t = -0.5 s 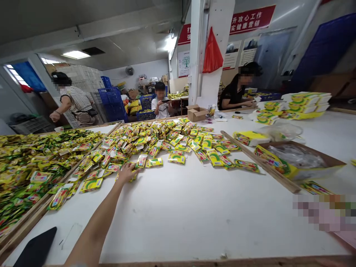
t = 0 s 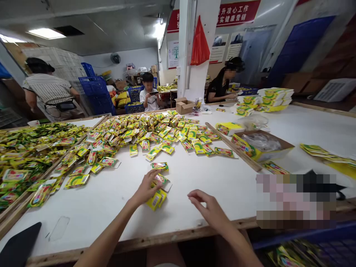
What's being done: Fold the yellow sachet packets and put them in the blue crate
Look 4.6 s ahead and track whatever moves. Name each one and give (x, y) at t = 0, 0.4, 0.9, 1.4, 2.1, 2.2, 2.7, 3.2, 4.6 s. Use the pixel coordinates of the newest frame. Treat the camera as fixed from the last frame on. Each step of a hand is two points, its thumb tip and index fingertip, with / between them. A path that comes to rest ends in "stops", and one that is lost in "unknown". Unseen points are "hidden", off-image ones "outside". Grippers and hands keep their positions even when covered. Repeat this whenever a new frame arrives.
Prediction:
yellow sachet packet: (155, 200) (154, 201) (183, 194) (197, 200) (194, 212) (194, 213) (192, 215) (237, 218) hidden
yellow sachet packet: (161, 195) (164, 196) (164, 196) (161, 196) (153, 194) (153, 194) (153, 194) (153, 192) (186, 217)
left hand: (160, 185)/(160, 172) (153, 211)/(156, 192) (182, 199)/(175, 176) (161, 179)/(157, 176) (190, 203)/(190, 195) (190, 203)/(189, 194) (186, 196)/(185, 198) (158, 191)/(152, 185) (181, 201)/(180, 198)
right hand: (192, 197)/(190, 199) (186, 208)/(182, 207) (186, 201)/(184, 195) (199, 199)/(198, 190) (197, 196)/(193, 192) (196, 197)/(192, 191) (190, 194)/(189, 197) (232, 204)/(229, 203) (184, 199)/(183, 199)

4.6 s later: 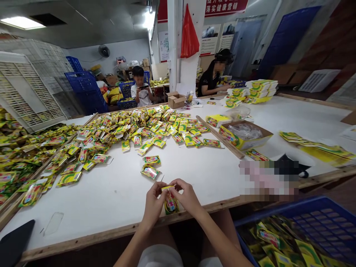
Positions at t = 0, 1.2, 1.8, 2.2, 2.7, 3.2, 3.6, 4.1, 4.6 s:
yellow sachet packet: (151, 173) (164, 185) (174, 200) (173, 202) (172, 203) hidden hidden hidden hidden
yellow sachet packet: (152, 160) (152, 160) (152, 160) (152, 160) (152, 160) (150, 164) (167, 196) (171, 199) (171, 200)
left hand: (167, 188)/(167, 186) (168, 174)/(160, 169) (170, 190)/(171, 187) (170, 189)/(171, 188) (169, 191)/(171, 190) (147, 169)/(146, 167) (159, 184)/(161, 185) (167, 190)/(167, 184) (168, 187)/(168, 187)
right hand: (170, 186)/(170, 186) (170, 193)/(172, 183) (176, 185)/(174, 188) (174, 188)/(172, 187) (172, 187)/(171, 189) (231, 195)/(231, 195) (172, 188)/(173, 180) (175, 185)/(173, 182) (172, 186)/(171, 186)

